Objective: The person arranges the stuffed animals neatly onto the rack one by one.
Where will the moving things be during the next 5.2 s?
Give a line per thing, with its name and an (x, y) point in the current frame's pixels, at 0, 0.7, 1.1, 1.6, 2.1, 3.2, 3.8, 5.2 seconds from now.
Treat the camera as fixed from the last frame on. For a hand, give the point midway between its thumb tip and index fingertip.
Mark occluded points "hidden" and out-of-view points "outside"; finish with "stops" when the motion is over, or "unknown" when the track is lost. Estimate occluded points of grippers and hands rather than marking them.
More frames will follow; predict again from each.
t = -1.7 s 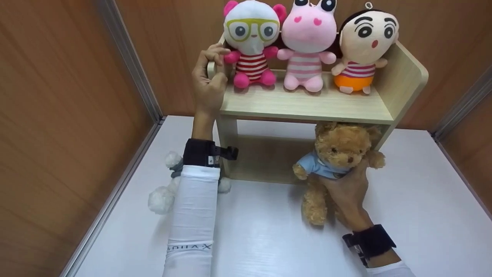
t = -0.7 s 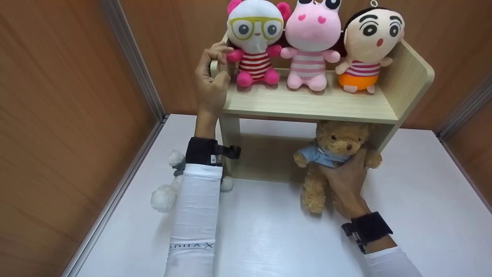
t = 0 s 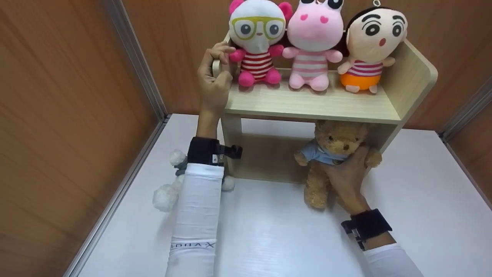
brown teddy bear in blue shirt: (332, 159) (325, 155) (323, 151) (322, 149) (321, 145) stops
right hand: (332, 149) (326, 142) (323, 138) (324, 132) (324, 127) (327, 123) (328, 124) (321, 133)

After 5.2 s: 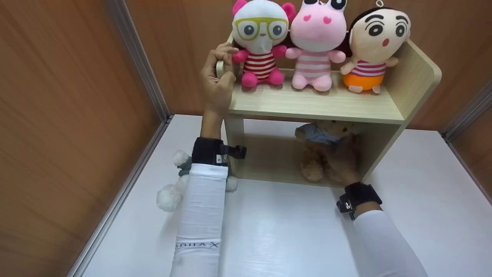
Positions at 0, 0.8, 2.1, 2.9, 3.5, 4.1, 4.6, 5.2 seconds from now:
right hand: (324, 133) (331, 140) (352, 143) (408, 113) (391, 117) (388, 127) (389, 134) (390, 136)

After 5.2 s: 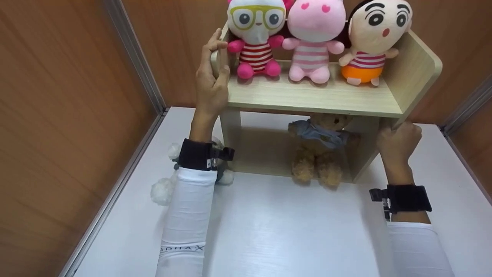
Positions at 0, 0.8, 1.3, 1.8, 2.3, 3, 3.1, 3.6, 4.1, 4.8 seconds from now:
white teddy bear in grey shirt: (175, 172) (175, 172) (175, 172) (175, 172) (175, 172) (175, 172) (175, 172) (201, 174) stops
left hand: (223, 58) (214, 96) (203, 124) (204, 139) (197, 144) (196, 153) (195, 155) (197, 160) (196, 162) (192, 163)

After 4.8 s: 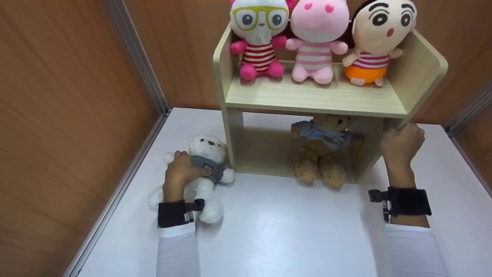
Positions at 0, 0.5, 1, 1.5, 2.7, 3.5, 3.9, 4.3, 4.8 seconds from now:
white teddy bear in grey shirt: (201, 173) (199, 170) (196, 163) (193, 155) (193, 149) (215, 154) (228, 159) (248, 162) (265, 162)
left hand: (195, 164) (191, 160) (186, 152) (183, 143) (189, 135) (213, 138) (227, 143) (244, 145) (260, 146)

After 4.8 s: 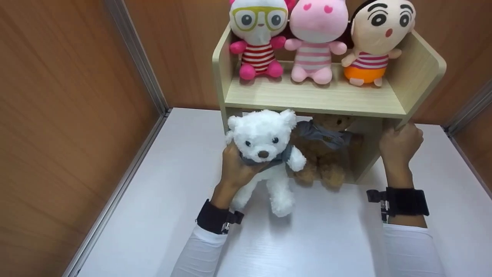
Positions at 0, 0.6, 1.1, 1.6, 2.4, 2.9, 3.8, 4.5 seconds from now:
white teddy bear in grey shirt: (264, 162) (271, 164) (268, 160) (268, 154) (270, 144) (271, 141) (273, 138) (272, 136)
left hand: (260, 146) (266, 148) (262, 143) (258, 138) (262, 127) stops

